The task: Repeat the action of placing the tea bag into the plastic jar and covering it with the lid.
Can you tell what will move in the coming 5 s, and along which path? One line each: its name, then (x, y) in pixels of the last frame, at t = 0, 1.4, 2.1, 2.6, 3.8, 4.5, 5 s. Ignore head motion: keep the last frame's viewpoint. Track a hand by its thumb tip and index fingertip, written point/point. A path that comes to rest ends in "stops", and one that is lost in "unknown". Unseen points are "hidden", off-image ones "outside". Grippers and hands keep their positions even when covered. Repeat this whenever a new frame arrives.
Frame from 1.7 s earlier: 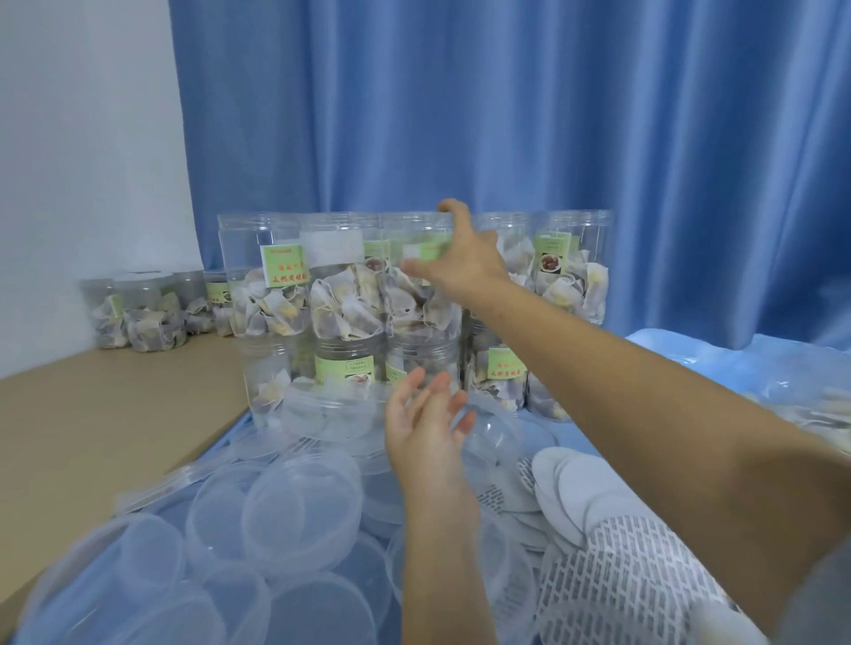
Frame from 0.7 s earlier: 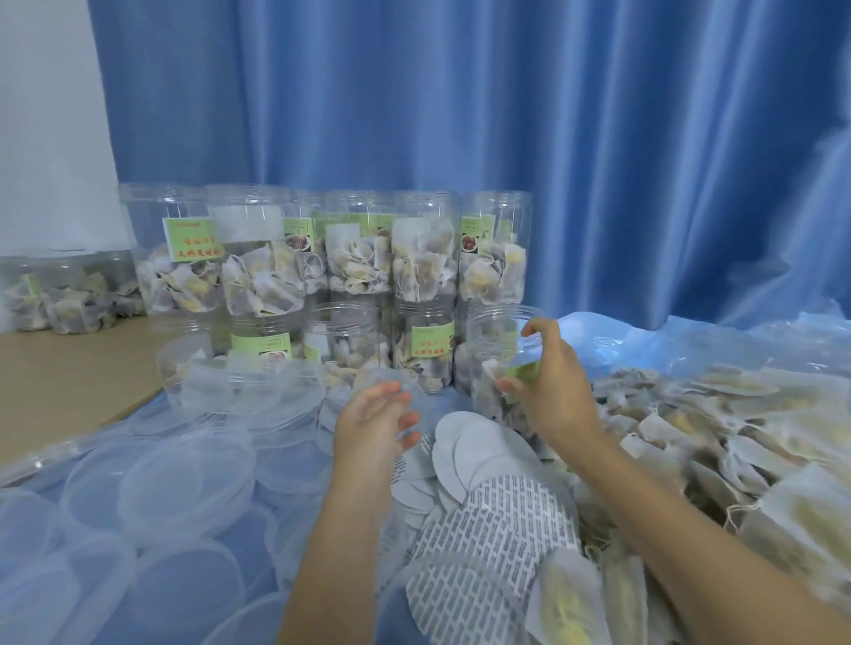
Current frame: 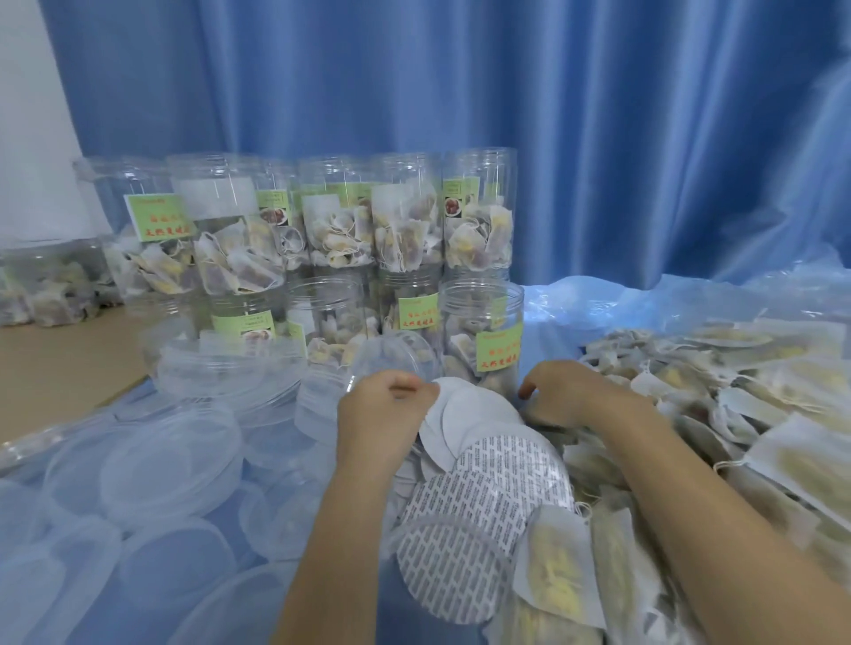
clear plastic jar of tea bags with green label: (481, 339) (481, 339) (481, 339) (481, 339) (481, 339) (481, 339) (440, 336)
round white seal liner: (449, 412) (428, 331) (460, 286) (497, 265) (439, 311) (465, 281) (472, 283)
clear plastic screw lid: (396, 363) hidden (352, 347) (391, 322) (438, 312) (466, 285) (473, 289)
left hand: (434, 381)/(427, 378) (393, 353)/(390, 340) (375, 357)/(349, 365) (354, 323)/(382, 367) (424, 372)/(418, 347) (373, 379)/(397, 347) (382, 379)/(402, 354)
right hand: (527, 406)/(526, 404) (433, 332)/(443, 301) (479, 301)/(473, 288) (522, 276)/(533, 247) (423, 327)/(419, 310) (433, 303)/(470, 283) (443, 319)/(469, 272)

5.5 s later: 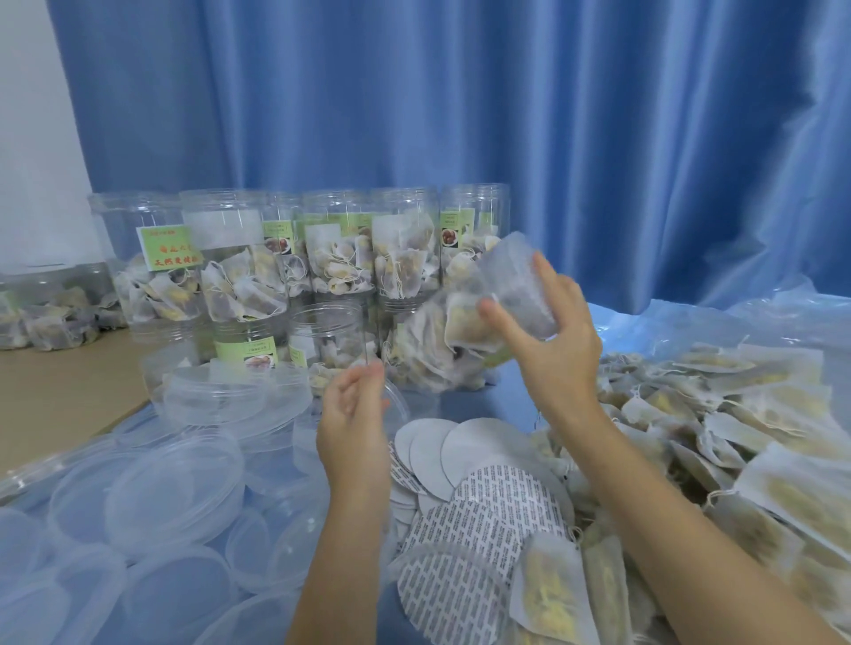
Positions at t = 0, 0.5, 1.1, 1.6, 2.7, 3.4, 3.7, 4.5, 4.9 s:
clear plastic jar of tea bags with green label: (468, 317) (376, 353) (371, 370) (379, 365) (406, 359) (444, 302) (413, 296) outside outside
round white seal liner: (529, 282) hidden hidden hidden (486, 332) (454, 238) (408, 230) outside outside
clear plastic screw lid: (525, 286) (470, 330) (460, 355) (473, 346) (482, 335) (454, 246) (409, 237) outside outside
left hand: (378, 360)/(376, 361) (305, 357)/(291, 348) (302, 364)/(305, 358) (307, 368)/(312, 360) (328, 357)/(343, 354) (461, 399)/(438, 349) (464, 368)/(453, 326) outside outside
right hand: (478, 303)/(525, 252) (469, 314)/(456, 300) (467, 417)/(430, 302) (450, 335)/(441, 288) (440, 297)/(438, 252) (431, 349)/(452, 294) (398, 335)/(439, 263) outside outside

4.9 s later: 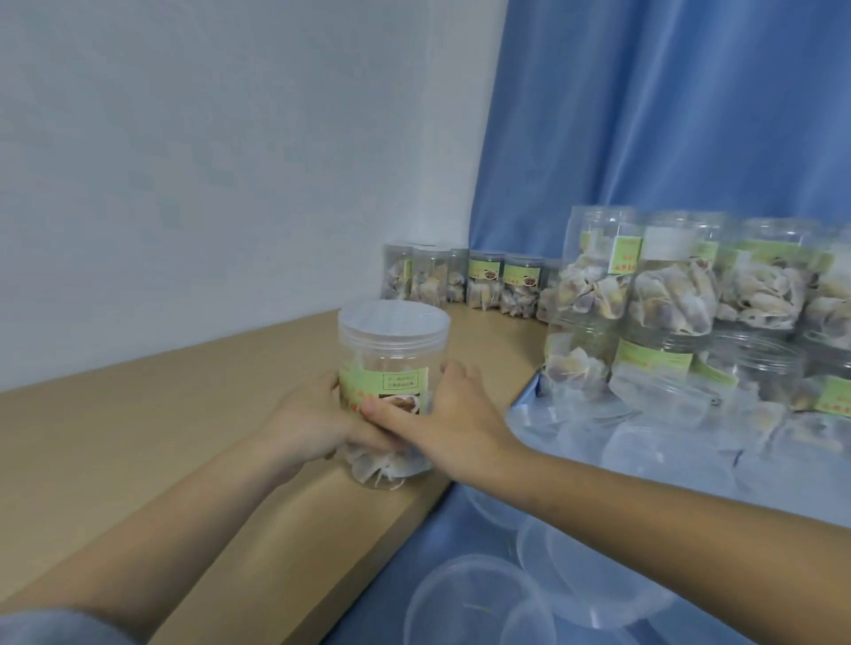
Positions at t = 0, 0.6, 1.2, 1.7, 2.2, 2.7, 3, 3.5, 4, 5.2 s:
clear plastic jar of tea bags with green label: (391, 392) (495, 286) stops
round white seal liner: (394, 318) (496, 253) (496, 253) hidden hidden hidden hidden hidden hidden hidden
clear plastic screw lid: (394, 324) (498, 258) stops
clear plastic jar of tea bags with green label: (738, 383) (738, 383) (738, 383) (738, 383) (738, 383) (738, 383) (738, 383) (738, 383) (761, 380) outside
left hand: (399, 458)/(389, 399) (480, 369)/(455, 317) (717, 361)/(727, 319) outside outside outside outside outside (840, 449)/(841, 428) (832, 456)/outside
right hand: (356, 407)/(402, 373) (473, 354)/(466, 344) (723, 331)/(678, 334) outside outside outside outside outside (747, 373)/(760, 368) outside

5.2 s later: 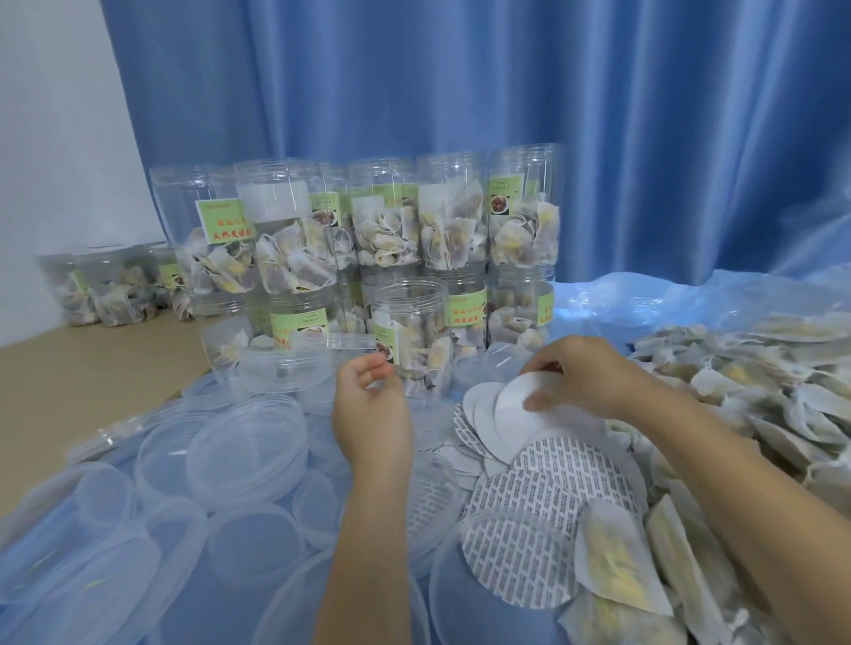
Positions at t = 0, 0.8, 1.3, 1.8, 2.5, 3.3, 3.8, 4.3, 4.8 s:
clear plastic jar of tea bags with green label: (410, 338) (410, 338) (410, 338) (410, 338) (390, 331) (410, 307) (425, 346) (420, 347) (437, 342)
round white seal liner: (535, 410) (475, 342) (469, 363) (457, 269) (399, 283) hidden hidden hidden hidden
clear plastic screw lid: hidden (420, 393) (469, 363) (457, 271) (399, 286) (490, 266) (508, 322) (497, 322) (512, 323)
left hand: (387, 377)/(388, 359) (373, 351)/(370, 341) (462, 370)/(424, 327) (396, 359)/(372, 345) (396, 366)/(378, 350) (344, 317)/(361, 313) (355, 336)/(375, 334) (345, 334)/(372, 341) (362, 332)/(390, 333)
right hand: (520, 402)/(517, 374) (492, 311)/(499, 305) (474, 322)/(507, 283) (484, 269)/(463, 240) (382, 341)/(380, 275) (486, 281)/(481, 236) (511, 379)/(494, 255) (512, 395)/(479, 260) (506, 380)/(486, 259)

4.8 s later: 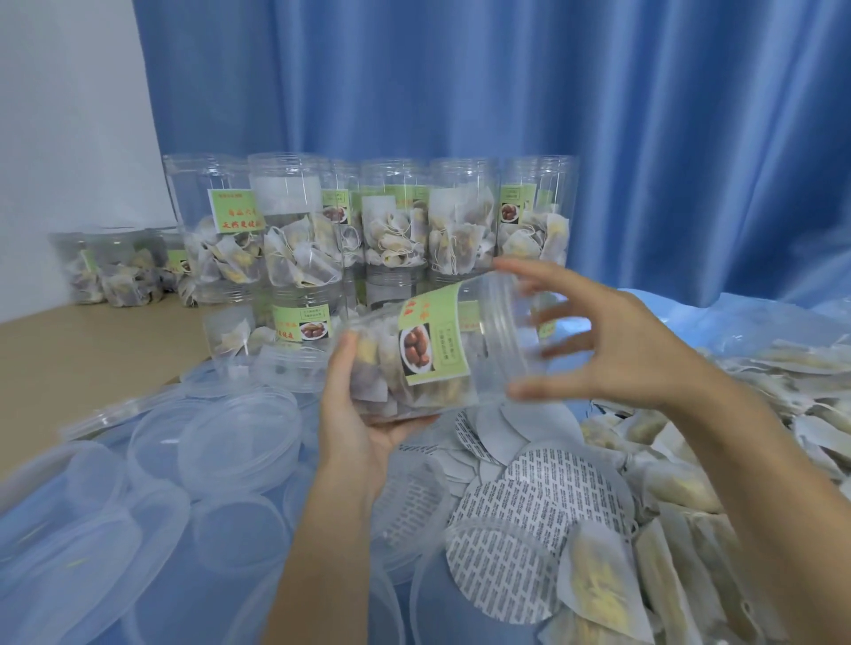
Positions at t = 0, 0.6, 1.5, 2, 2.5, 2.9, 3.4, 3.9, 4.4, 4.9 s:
clear plastic jar of tea bags with green label: (436, 347) (443, 333) (415, 276) outside outside (85, 274) (74, 236) hidden hidden hidden
round white seal liner: hidden hidden (431, 163) outside outside (80, 232) hidden hidden hidden hidden
clear plastic screw lid: (512, 334) (520, 296) (430, 178) outside outside (77, 236) (65, 204) hidden hidden hidden
left hand: (362, 331)/(390, 334) (375, 328)/(407, 329) (435, 370)/(389, 274) outside outside (66, 395)/(85, 345) (81, 340)/(94, 296) (317, 295)/(327, 271) (365, 232)/(330, 215) (294, 226)/(249, 207)
right hand: (502, 391)/(491, 268) (496, 289)/(501, 220) (375, 331)/(433, 256) outside outside (69, 338)/(99, 339) (35, 298)/(70, 277) (290, 254)/(301, 243) (357, 212)/(368, 184) (270, 196)/(294, 164)

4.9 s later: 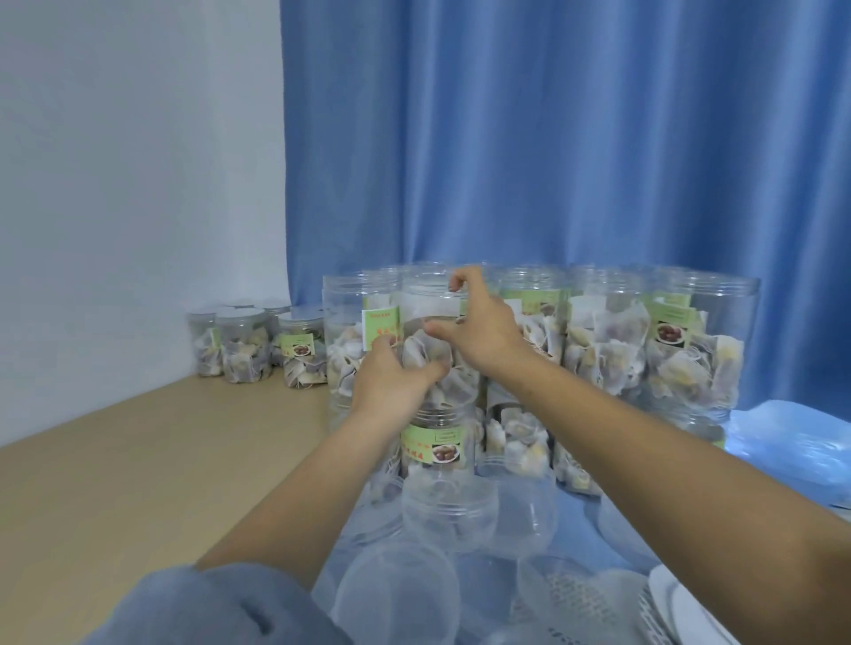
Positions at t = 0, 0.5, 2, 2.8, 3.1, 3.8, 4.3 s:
clear plastic jar of tea bags with white label: (440, 339) (587, 414) (571, 472) (577, 472) (576, 468) (567, 466) (571, 463)
round white seal liner: hidden hidden (708, 624) (706, 578) (677, 601) stops
left hand: (447, 354)/(395, 326) (619, 470)/(579, 438) (599, 531)/(565, 504) (620, 537)/(623, 518) (608, 528)/(610, 511) (614, 533)/(559, 484) (626, 539)/(579, 477)
right hand: (423, 321)/(451, 291) (586, 411)/(614, 358) (712, 611)/(677, 550) (762, 564)/(752, 549) (760, 495)/(779, 499) (644, 463)/(639, 427) (630, 544)/(650, 531)

